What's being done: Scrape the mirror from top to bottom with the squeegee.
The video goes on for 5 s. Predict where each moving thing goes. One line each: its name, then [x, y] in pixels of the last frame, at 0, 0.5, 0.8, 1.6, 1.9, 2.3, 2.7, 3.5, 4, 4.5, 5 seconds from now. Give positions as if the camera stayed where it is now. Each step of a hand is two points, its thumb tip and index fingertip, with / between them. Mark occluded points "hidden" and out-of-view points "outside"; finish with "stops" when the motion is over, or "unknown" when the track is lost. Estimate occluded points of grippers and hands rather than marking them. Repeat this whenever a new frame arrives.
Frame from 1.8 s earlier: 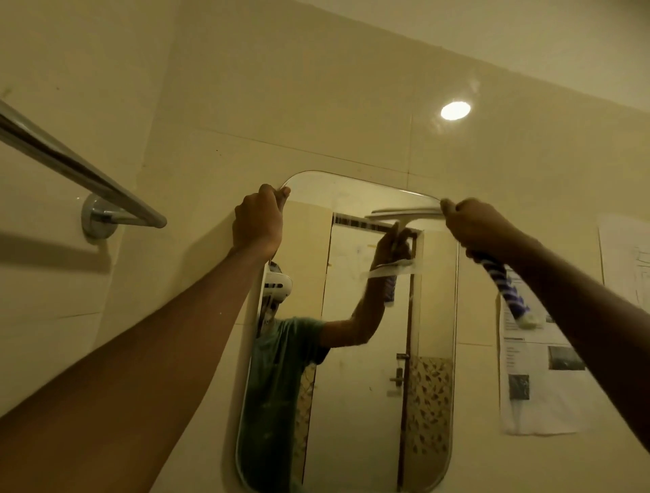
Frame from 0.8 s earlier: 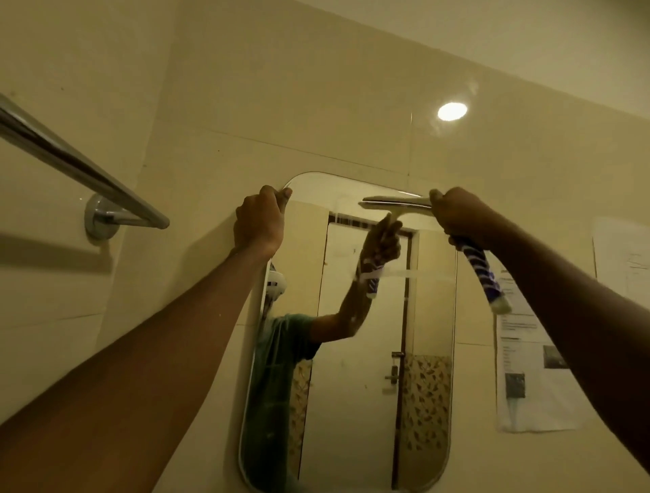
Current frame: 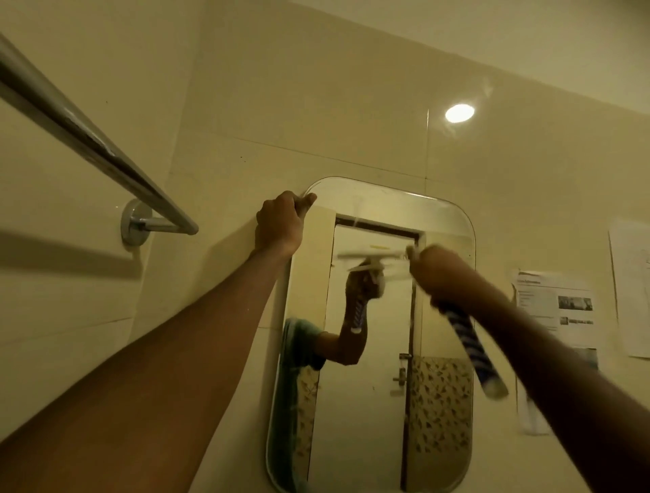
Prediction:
white squeegee with blue striped handle: [442, 295] [408, 278] [393, 285] [452, 236] [447, 318] [456, 306] [488, 245] [497, 379] [481, 287] [473, 252] [492, 272]
left hand: [313, 191]/[298, 211] [289, 175]/[298, 222] [284, 167]/[298, 216] [295, 206]/[293, 237] [297, 212]/[292, 235] [297, 213]/[293, 237] [297, 213]/[292, 232] [296, 216]/[293, 229] [294, 228]/[290, 255] stops
right hand: [404, 249]/[414, 277] [377, 233]/[383, 259] [364, 239]/[370, 265] [424, 191]/[428, 219] [413, 267]/[419, 298] [427, 254]/[429, 285] [458, 201]/[462, 229] [467, 319]/[462, 349] [458, 244]/[454, 248] [454, 204]/[445, 230] [466, 223]/[464, 252]

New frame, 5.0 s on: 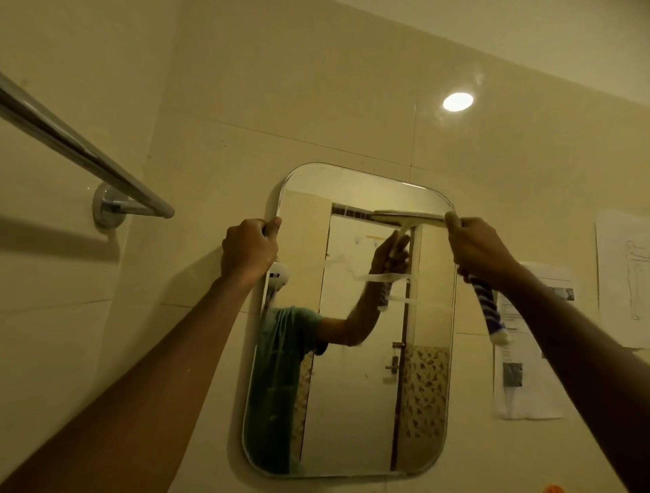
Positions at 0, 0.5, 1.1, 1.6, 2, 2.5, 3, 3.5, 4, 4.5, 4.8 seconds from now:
white squeegee with blue striped handle: [469, 259] [472, 292] [478, 243] [483, 307] [470, 413] [476, 437] [460, 339] [440, 284] [424, 375] [402, 363] [400, 244]
left hand: [276, 215]/[269, 242] [277, 221]/[269, 241] [276, 226]/[269, 237] [276, 228]/[267, 241] [277, 228]/[266, 249] [271, 259]/[258, 282] [272, 260]/[260, 291] [271, 260]/[258, 288] [272, 258]/[257, 286] [269, 261]/[261, 285] [257, 255]/[260, 286]
right hand: [446, 211]/[443, 240] [450, 237]/[446, 267] [457, 195]/[454, 224] [448, 258]/[450, 288] [446, 353]/[437, 384] [452, 376]/[443, 412] [436, 286]/[430, 314] [420, 234]/[417, 260] [394, 315]/[392, 349] [380, 305]/[377, 340] [381, 201]/[380, 220]

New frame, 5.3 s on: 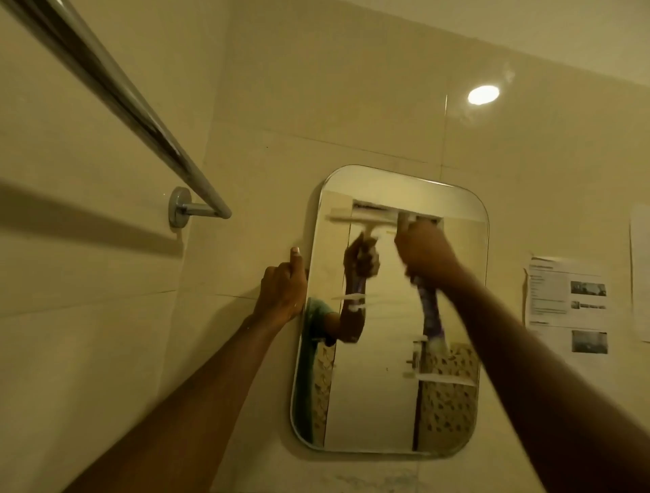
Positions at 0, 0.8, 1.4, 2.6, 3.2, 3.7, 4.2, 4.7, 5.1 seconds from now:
white squeegee with blue striped handle: [416, 264] [388, 337] [375, 373] [426, 437] [466, 473] [478, 480] outside [396, 387] [376, 477]
left hand: [294, 247]/[304, 284] [287, 241]/[308, 277] [290, 242]/[308, 277] [305, 299]/[300, 317] [298, 327]/[292, 351] [300, 326]/[295, 350] [299, 327]/[293, 349] [288, 316]/[298, 346] [289, 313]/[298, 346]
right hand: [397, 228]/[401, 249] [364, 294]/[362, 310] [346, 329]/[345, 347] [419, 389]/[406, 418] [454, 421]/[442, 449] [470, 427]/[459, 463] [459, 440]/[445, 476] [385, 340]/[375, 367] [367, 424]/[353, 454]

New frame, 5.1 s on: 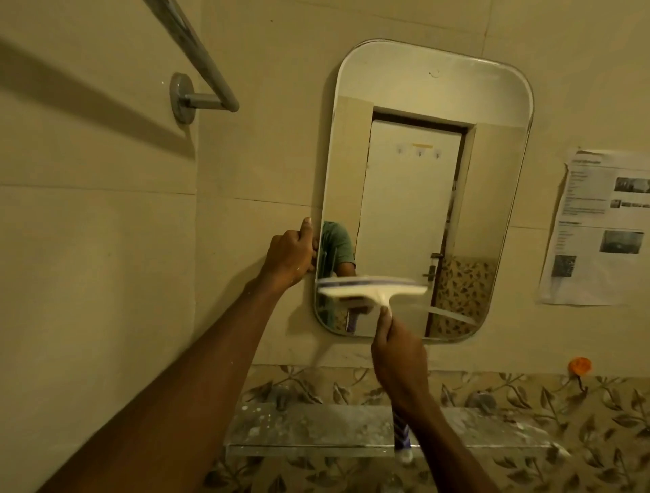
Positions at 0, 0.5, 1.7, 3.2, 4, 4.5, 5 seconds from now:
white squeegee with blue striped handle: [391, 351] [389, 374] [412, 353] [482, 362] [437, 361] [428, 365] [418, 372]
left hand: [308, 215]/[318, 248] [309, 222]/[316, 252] [309, 259]/[314, 281] stops
right hand: [384, 310]/[371, 334] [373, 332]/[367, 356] [401, 304]/[392, 336] [483, 314]/[466, 339] [461, 332]/[440, 337] [447, 334]/[422, 345] [436, 342]/[412, 352]

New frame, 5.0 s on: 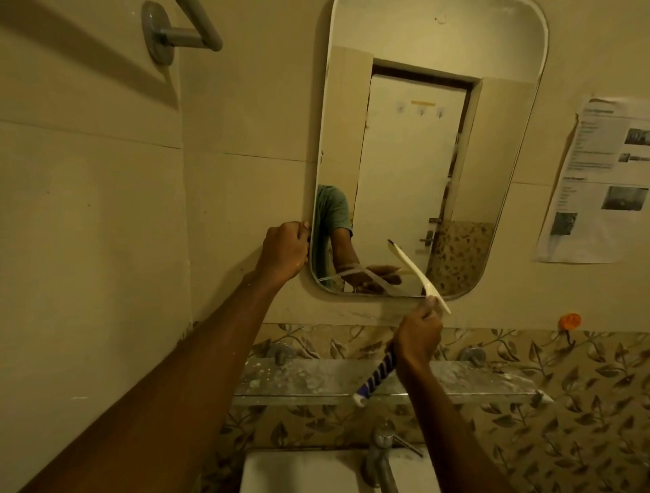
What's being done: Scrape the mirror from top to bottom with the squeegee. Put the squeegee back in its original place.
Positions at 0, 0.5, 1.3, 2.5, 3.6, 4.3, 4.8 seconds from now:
white squeegee with blue striped handle: [412, 327] [388, 330] [382, 370] [384, 377] outside outside outside
left hand: [306, 219]/[308, 240] [303, 218]/[310, 239] [301, 223]/[309, 242] [302, 277]/[306, 297] outside outside outside
right hand: [431, 298]/[408, 309] [405, 298]/[378, 313] [384, 326]/[368, 354] [381, 331]/[369, 359] outside outside outside

